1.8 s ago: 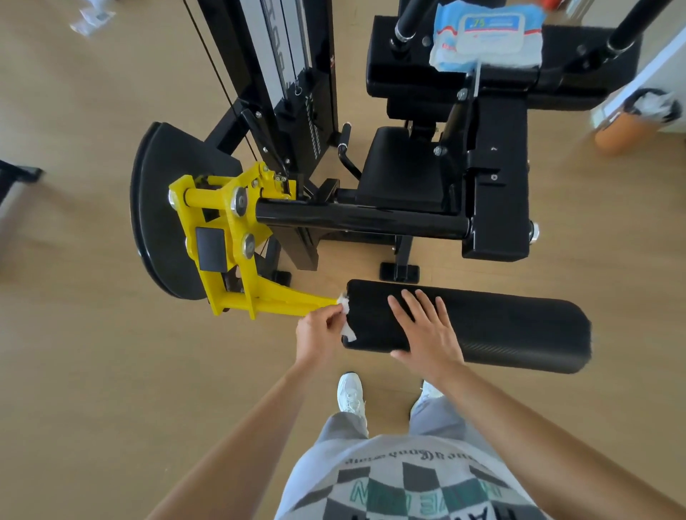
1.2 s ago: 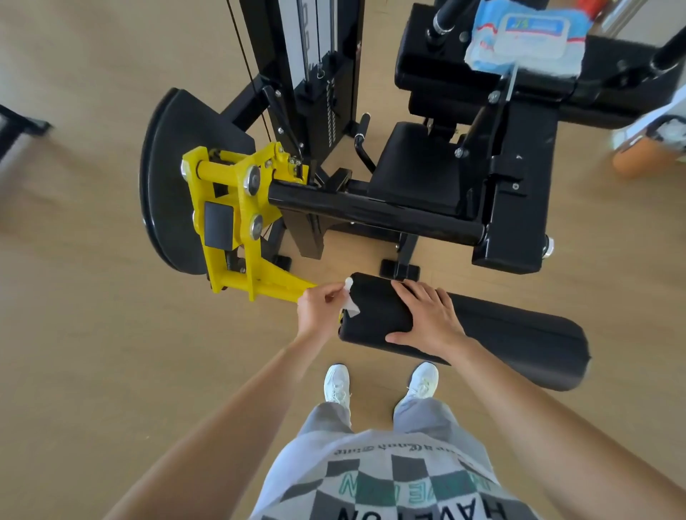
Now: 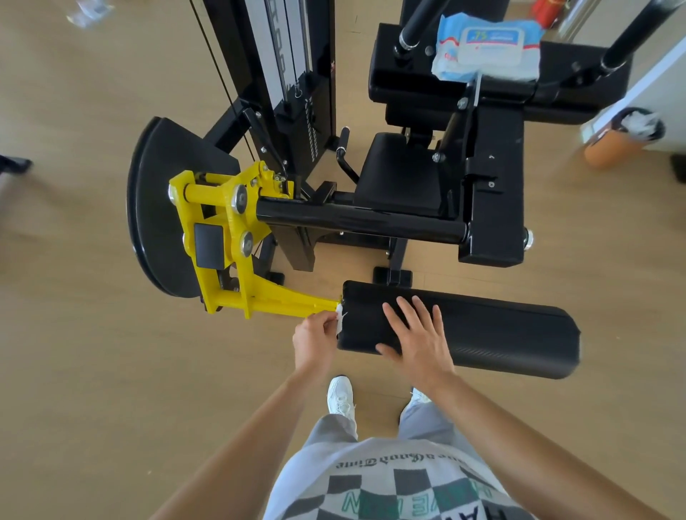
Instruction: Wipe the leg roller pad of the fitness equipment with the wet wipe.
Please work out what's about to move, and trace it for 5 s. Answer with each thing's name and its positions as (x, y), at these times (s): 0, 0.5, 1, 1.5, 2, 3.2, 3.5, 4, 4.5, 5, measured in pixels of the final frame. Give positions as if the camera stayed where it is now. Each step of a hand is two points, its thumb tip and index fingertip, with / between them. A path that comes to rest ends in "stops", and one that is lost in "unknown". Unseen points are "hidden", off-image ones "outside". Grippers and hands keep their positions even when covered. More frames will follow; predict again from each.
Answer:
white wet wipe: (340, 317) (338, 349) (342, 327) (338, 320) (338, 308) (336, 323) (333, 332) (334, 346) (336, 316) (335, 329)
left hand: (329, 317)/(335, 317) (332, 346)/(338, 356) (332, 323)/(337, 321) (331, 321)/(336, 322) (330, 301)/(331, 304) (333, 329)/(335, 333) (331, 333)/(334, 336) (324, 351)/(327, 361) (332, 309)/(336, 306) (329, 330)/(337, 336)
right hand: (382, 345)/(389, 306) (385, 362)/(390, 298) (394, 353)/(390, 298) (383, 352)/(389, 289) (386, 343)/(396, 301) (384, 325)/(385, 281) (387, 319)/(391, 288) (381, 345)/(392, 281) (386, 331)/(390, 295) (381, 350)/(390, 287)

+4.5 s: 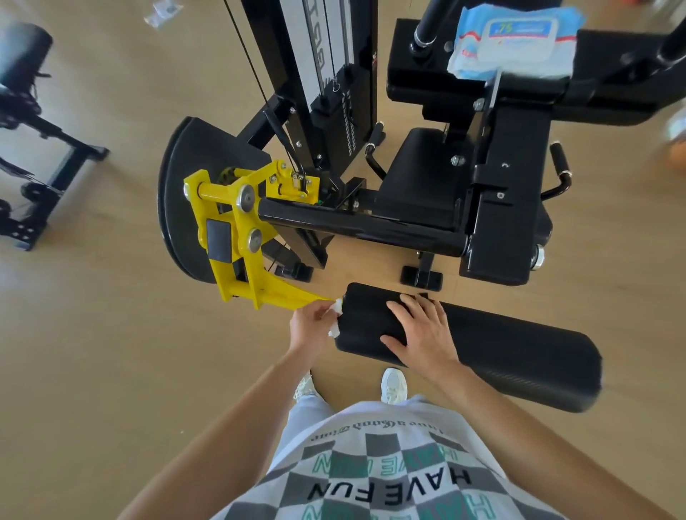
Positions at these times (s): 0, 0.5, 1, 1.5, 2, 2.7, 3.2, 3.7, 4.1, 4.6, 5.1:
white wet wipe: (336, 316) (334, 329) (333, 327) (335, 353) (332, 326) (334, 325) (338, 347) (405, 350) (574, 389) (602, 352) (605, 397)
black cylindrical leg roller pad: (468, 345) (467, 346) (465, 345) (463, 342) (463, 344) (460, 339) (468, 344) (466, 348) (451, 343) (476, 348) (485, 348)
left hand: (332, 309)/(337, 307) (329, 329)/(334, 337) (330, 326)/(334, 333) (326, 355)/(328, 361) (326, 327)/(335, 328) (323, 322)/(332, 312) (331, 341)/(336, 349) (399, 341)/(391, 341) (493, 386)/(504, 361) (548, 390)/(532, 339) (557, 356)/(530, 316)
right hand: (381, 337)/(391, 302) (376, 355)/(392, 293) (380, 339)/(391, 290) (381, 334)/(393, 289) (380, 358)/(385, 304) (380, 346)/(387, 286) (378, 350)/(388, 291) (398, 355)/(395, 332) (579, 391)/(585, 390) (609, 362)/(603, 371) (613, 396)/(609, 401)

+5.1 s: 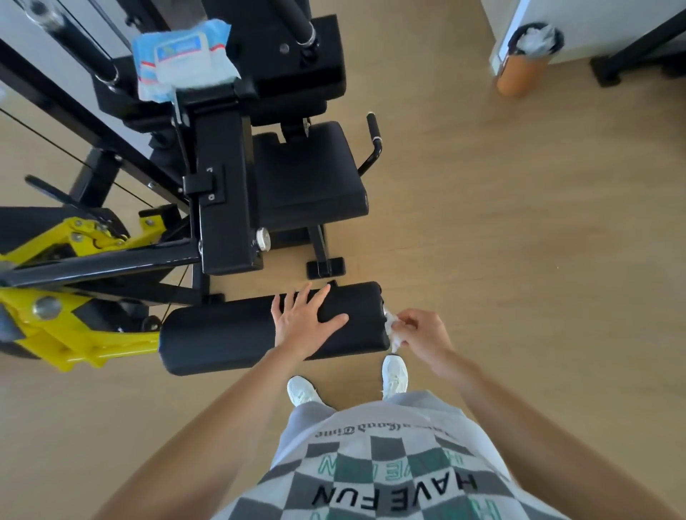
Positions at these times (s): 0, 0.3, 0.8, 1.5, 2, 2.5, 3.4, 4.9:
white wet wipe: (392, 329) (393, 303) (394, 315) (396, 316) (387, 320) (389, 312) (389, 332) (400, 329)
left hand: (344, 311)/(326, 283) (352, 325)/(334, 299) (357, 319)/(336, 288) (353, 305)/(338, 281) (358, 338)/(339, 302) (356, 317)/(339, 283) (364, 352)/(346, 312) (359, 345)/(346, 309)
right hand: (398, 326)/(395, 332) (400, 297)/(397, 292) (394, 307)/(393, 310) (399, 310)/(397, 311) (390, 327)/(393, 335) (388, 310)/(387, 306) (394, 332)/(392, 337) (402, 334)/(397, 332)

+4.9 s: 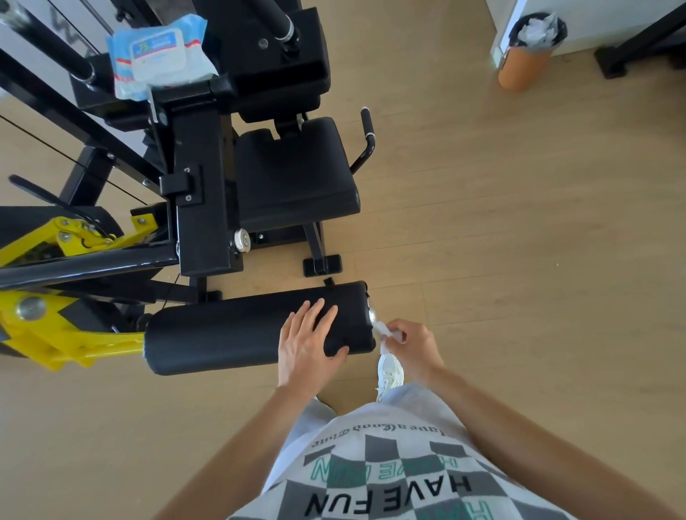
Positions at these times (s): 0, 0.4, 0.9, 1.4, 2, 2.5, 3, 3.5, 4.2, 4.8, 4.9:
white wet wipe: (386, 331) (369, 301) (379, 309) (383, 321) (389, 322) (381, 324) (376, 308) (381, 307) (381, 319) (382, 334) (381, 321)
left hand: (344, 348)/(331, 310) (345, 331)/(331, 295) (344, 320)/(332, 287) (344, 308)/(333, 281) (343, 344)/(326, 311) (344, 339)/(325, 301) (344, 321)/(324, 285) (343, 313)/(327, 283) (340, 319)/(332, 298) (352, 326)/(337, 286) (351, 318)/(337, 280)
right hand: (387, 336)/(383, 334) (371, 309)/(370, 308) (380, 314)/(374, 296) (387, 329)/(399, 336) (390, 333)/(401, 337) (381, 334)/(392, 338) (374, 318)/(373, 320) (382, 319)/(378, 307) (386, 325)/(388, 315) (391, 346)/(396, 352) (392, 333)/(383, 328)

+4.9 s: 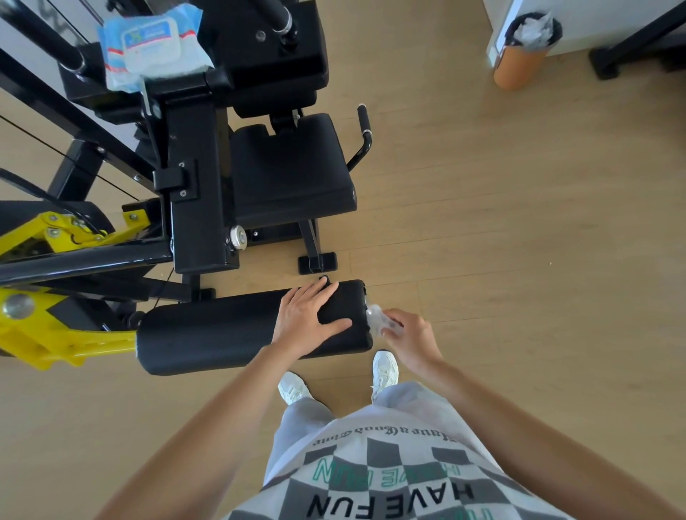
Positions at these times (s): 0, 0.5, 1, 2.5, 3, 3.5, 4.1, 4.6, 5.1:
white wet wipe: (378, 319) (376, 335) (368, 308) (372, 309) (367, 308) (364, 299) (343, 306) (267, 320) (289, 322)
left hand: (349, 316)/(334, 278) (347, 307)/(335, 276) (325, 332)/(312, 306) (324, 306)/(314, 280) (324, 303)/(315, 279) (325, 299)/(316, 280) (258, 343)/(252, 320) stops
right hand: (390, 331)/(381, 327) (385, 348)/(388, 357) (380, 331)/(368, 311) (373, 313)/(390, 330) (375, 323)/(393, 330) (372, 317)/(363, 309) (344, 343)/(348, 307) (284, 353)/(272, 318) (313, 337)/(315, 330)

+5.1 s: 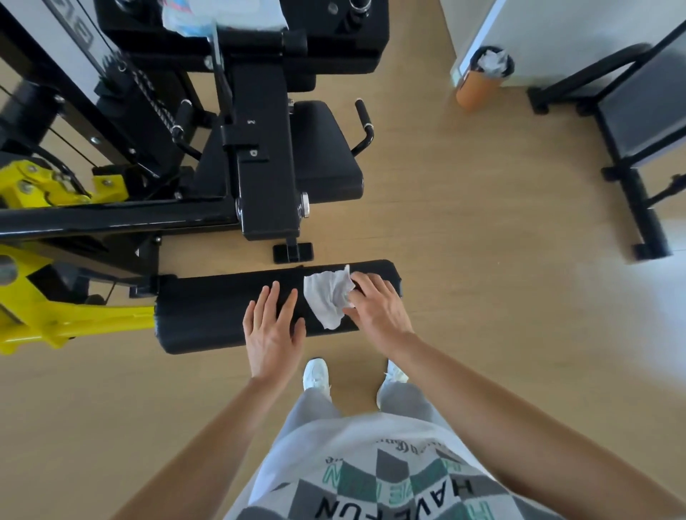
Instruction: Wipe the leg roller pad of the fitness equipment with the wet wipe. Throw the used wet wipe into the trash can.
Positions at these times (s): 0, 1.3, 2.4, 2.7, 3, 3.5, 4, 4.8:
white wet wipe: (328, 296) (319, 314) (562, 248) (564, 201) (570, 144) (604, 62) (592, 12) outside
black cylindrical leg roller pad: (279, 307) (281, 304) (261, 304) (261, 304) hidden hidden hidden hidden
left hand: (293, 317)/(288, 292) (296, 319)/(288, 292) (557, 242)/(551, 242) (559, 194)/(552, 189) (563, 132)/(561, 130) (615, 52)/(593, 60) (584, 16)/(583, 11) outside
right hand: (352, 311)/(356, 303) (341, 320)/(321, 306) (565, 250)/(559, 244) (566, 204)/(567, 190) (573, 149)/(573, 144) (600, 70)/(607, 59) (597, 7)/(598, 4) outside

